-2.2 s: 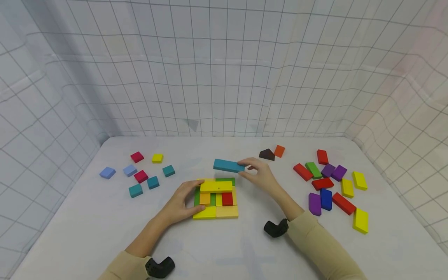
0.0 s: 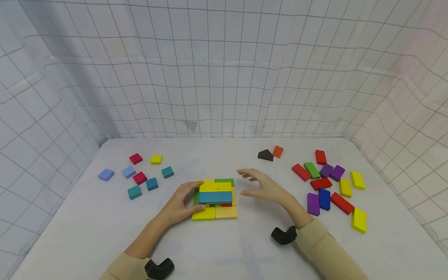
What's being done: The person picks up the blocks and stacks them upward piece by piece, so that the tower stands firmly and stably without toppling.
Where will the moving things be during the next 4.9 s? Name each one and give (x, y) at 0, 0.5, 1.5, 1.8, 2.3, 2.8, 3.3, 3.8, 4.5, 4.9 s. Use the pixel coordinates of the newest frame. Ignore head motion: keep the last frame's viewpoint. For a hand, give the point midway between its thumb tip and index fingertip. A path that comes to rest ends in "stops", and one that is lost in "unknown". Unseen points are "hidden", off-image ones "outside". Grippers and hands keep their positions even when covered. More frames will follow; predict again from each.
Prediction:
red rectangular block: (302, 172) (301, 171) (274, 174) (234, 184) (213, 190) stops
red rectangular block: (321, 184) (321, 184) (321, 184) (321, 184) (321, 184) (321, 184) (321, 184) (321, 183) (291, 177) (237, 186)
right hand: (234, 181) (291, 169) (267, 177) (229, 185) (207, 191) (216, 183) (290, 173) (311, 182) (283, 180) (231, 188)

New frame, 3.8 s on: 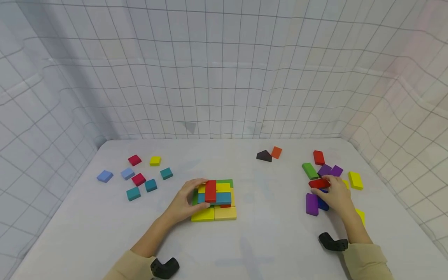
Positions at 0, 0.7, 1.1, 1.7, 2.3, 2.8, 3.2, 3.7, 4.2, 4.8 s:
red rectangular block: (319, 184) (289, 178) (236, 186) (221, 191) stops
purple rectangular block: (312, 205) (312, 205) (312, 205) (312, 205) (312, 205) (312, 205) (312, 205) (312, 204) (298, 195) (232, 180)
right hand: (310, 182) (282, 180) (230, 189) (214, 191) (214, 192) (215, 191) (265, 186) (303, 199) (290, 195) (227, 182)

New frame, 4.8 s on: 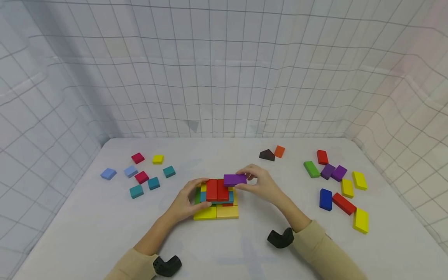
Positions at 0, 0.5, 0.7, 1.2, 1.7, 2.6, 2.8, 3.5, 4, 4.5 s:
purple rectangular block: (235, 180) (218, 182) stops
dark blue rectangular block: (326, 199) (326, 199) (326, 199) (326, 199) (326, 199) (317, 196) (310, 194) (232, 190) (219, 193) (218, 192)
right hand: (230, 181) (212, 182) (212, 181) (215, 182) (268, 176) (312, 195) (305, 193) (229, 191) (216, 195) (217, 187)

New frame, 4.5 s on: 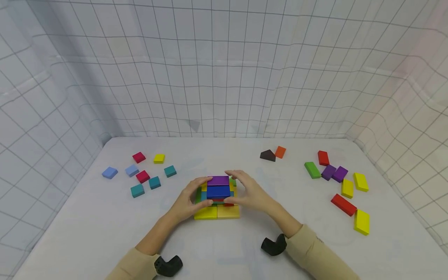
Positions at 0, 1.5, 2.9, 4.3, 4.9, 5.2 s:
red rectangular block: (344, 205) (343, 202) (225, 178) (218, 178) stops
right hand: (218, 186) (323, 195) (223, 179) (266, 172) (351, 205) (354, 212)

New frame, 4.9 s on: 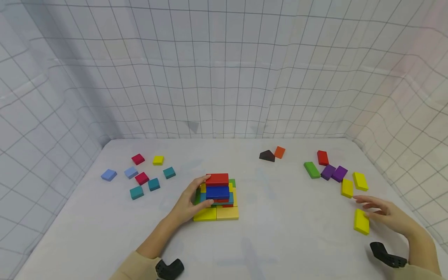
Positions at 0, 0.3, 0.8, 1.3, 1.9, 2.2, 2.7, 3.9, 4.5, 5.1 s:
yellow rectangular block: (362, 222) (362, 222) (341, 213) (310, 194) (232, 187) (223, 190) (219, 189) stops
right hand: (351, 205) (353, 212) (341, 212) (307, 196) (232, 189) (222, 191) (217, 189) (219, 185) (235, 177) (335, 181)

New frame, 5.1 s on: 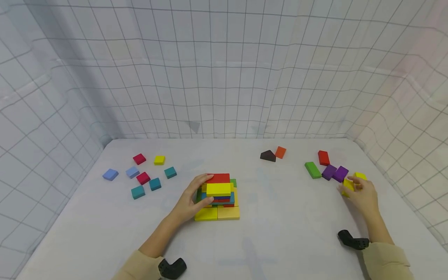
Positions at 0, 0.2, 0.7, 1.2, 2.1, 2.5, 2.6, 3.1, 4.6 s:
yellow rectangular block: (348, 187) (349, 188) (342, 184) (251, 175) (219, 177) stops
yellow rectangular block: (361, 177) (361, 177) (361, 177) (361, 177) (361, 177) (361, 177) (361, 177) (361, 177) (256, 171)
right hand: (336, 181) (339, 187) (333, 185) (248, 177) (214, 179) (218, 176) (229, 170) (329, 164) (254, 176)

